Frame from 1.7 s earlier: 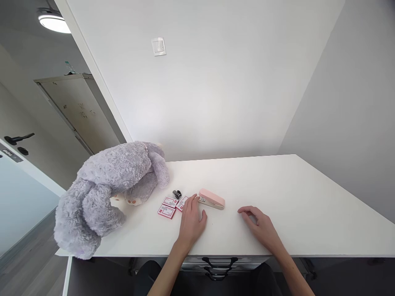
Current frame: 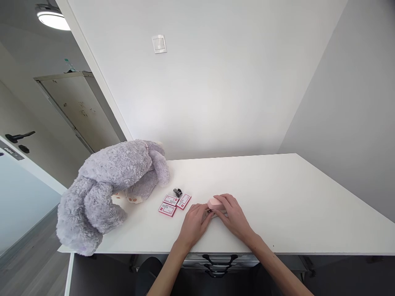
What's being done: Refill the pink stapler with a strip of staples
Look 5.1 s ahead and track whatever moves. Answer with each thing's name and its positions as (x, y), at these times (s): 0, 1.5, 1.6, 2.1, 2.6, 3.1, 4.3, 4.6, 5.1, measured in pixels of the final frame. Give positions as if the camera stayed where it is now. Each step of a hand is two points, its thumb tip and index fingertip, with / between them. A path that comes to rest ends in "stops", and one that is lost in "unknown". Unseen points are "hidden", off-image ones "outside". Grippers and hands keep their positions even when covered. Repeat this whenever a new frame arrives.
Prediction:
red and white staple box: (183, 201) (183, 201) (183, 201) (183, 201) (183, 201) (183, 201) (183, 201) (183, 201) (187, 208)
left hand: (212, 214)/(213, 209) (212, 212)/(208, 214) (213, 213)/(208, 214) (213, 214)/(208, 216) (215, 217)/(210, 217) (218, 222)/(213, 214) (208, 211)/(208, 204) (207, 209)/(207, 203) (194, 209)/(193, 193)
right hand: (216, 208)/(213, 198) (218, 210)/(212, 201) (218, 210)/(212, 201) (218, 211)/(213, 202) (219, 209)/(215, 202) (224, 203)/(219, 198) (237, 196)/(239, 190) stops

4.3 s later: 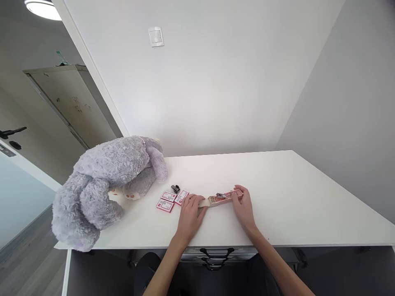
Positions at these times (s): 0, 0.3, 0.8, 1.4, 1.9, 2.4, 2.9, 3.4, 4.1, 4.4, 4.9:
red and white staple box: (181, 197) (181, 197) (185, 204) (190, 213) (204, 215) (211, 214) (211, 217) (214, 212) stops
left hand: (205, 207)/(206, 201) (204, 205)/(205, 199) (192, 205)/(191, 189) (189, 218)/(188, 207) (199, 217)/(196, 207) (209, 219)/(203, 205) (212, 224)/(207, 209) (204, 218)/(206, 208) (205, 219)/(203, 207) (206, 219)/(206, 213) (207, 218)/(205, 215)
right hand: (234, 192)/(236, 187) (233, 194)/(234, 188) (233, 194)/(234, 188) (236, 197)/(234, 192) (225, 214)/(221, 217) (224, 212)/(217, 213) (222, 213)/(216, 213) (226, 209)/(221, 210) (226, 212)/(224, 211) (227, 210)/(225, 211) (225, 209)/(220, 204)

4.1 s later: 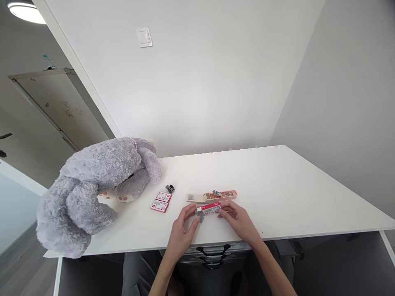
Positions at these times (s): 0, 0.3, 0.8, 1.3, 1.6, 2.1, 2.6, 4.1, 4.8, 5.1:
red and white staple box: (208, 210) (209, 211) (206, 204) (204, 204) (187, 204) (172, 201) (172, 194) (170, 186) stops
strip of silver staples: hidden hidden hidden hidden (200, 216) (200, 216) (201, 217) (216, 190) stops
left hand: (198, 217)/(197, 205) (200, 217)/(200, 212) (200, 217)/(199, 213) (202, 220)/(202, 215) (181, 216)/(179, 212) (169, 216)/(162, 210) (177, 209)/(172, 211) (196, 213)/(199, 196) stops
right hand: (219, 209)/(218, 209) (220, 208)/(219, 208) (218, 206)/(214, 202) (213, 211)/(207, 207) (215, 210)/(210, 209) (215, 212)/(211, 213) (204, 218)/(201, 217) (222, 192)/(218, 191) stops

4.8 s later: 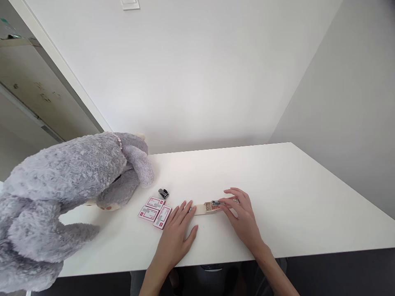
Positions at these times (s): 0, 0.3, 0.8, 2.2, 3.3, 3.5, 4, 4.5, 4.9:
strip of silver staples: (217, 202) (217, 203) (218, 202) (203, 182) (227, 161) (229, 160) (225, 163) (210, 185) (210, 186)
left hand: (194, 226)/(198, 206) (194, 226)/(198, 206) (194, 226)/(198, 206) (185, 219)/(188, 206) stops
right hand: (225, 204)/(219, 203) (225, 204)/(219, 203) (226, 204)/(221, 206) (204, 184)/(205, 182) (231, 159)/(227, 163) (233, 158)/(231, 160) (228, 161)/(222, 160) (212, 186)/(208, 186) (211, 186)/(209, 186)

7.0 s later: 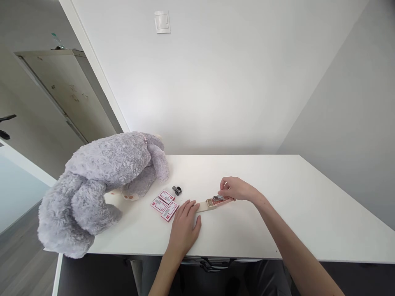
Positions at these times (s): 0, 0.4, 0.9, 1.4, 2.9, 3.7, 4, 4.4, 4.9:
pink stapler: (211, 203) (210, 203) (211, 203) (211, 203) (217, 210) (218, 214) (233, 209) stops
red and white staple box: (170, 211) (170, 211) (170, 211) (170, 211) (170, 211) (170, 211) (170, 211) (174, 208) (214, 215)
left hand: (198, 216)/(200, 205) (198, 216)/(201, 205) (198, 216)/(201, 205) (198, 216)/(201, 205) (202, 219)/(200, 201) (203, 220)/(206, 210) (199, 217)/(202, 206) (186, 224)/(183, 206) (211, 232)/(215, 212)
right hand: (221, 195)/(224, 193) (220, 196)/(222, 193) (219, 195)/(221, 193) (221, 195)/(222, 194) (222, 209)/(217, 200) (218, 217)/(212, 203) (232, 215)/(234, 196) (238, 224)/(242, 202) (238, 225)/(239, 202)

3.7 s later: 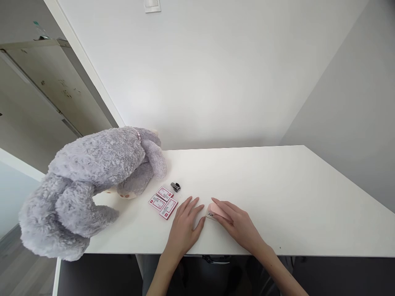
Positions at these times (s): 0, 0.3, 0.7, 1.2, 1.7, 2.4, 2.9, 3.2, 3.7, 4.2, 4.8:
pink stapler: (218, 211) (233, 205) stops
red and white staple box: (169, 209) (169, 209) (172, 205) (214, 212) (223, 210) (226, 212) (226, 210) (226, 210) (226, 210) hidden hidden
pair of red and white staple boxes: (161, 198) (161, 198) (161, 198) (161, 198) (161, 198) (161, 198) (161, 198) (161, 198) (163, 200) (217, 212) (224, 210)
left hand: (203, 218)/(206, 207) (198, 215)/(201, 203) (185, 223)/(181, 204) (211, 230)/(215, 210) (227, 231)/(229, 206) (229, 233)/(232, 209) (214, 219)/(211, 198) (173, 198)/(160, 186) (173, 199)/(158, 188) (220, 222)/(219, 194) (234, 221)/(229, 189)
right hand: (217, 215)/(211, 200) (233, 212)/(235, 192) (239, 221)/(243, 198) (239, 222)/(240, 198) (240, 222)/(239, 199) (238, 221)/(237, 199) (241, 219)/(238, 199) stops

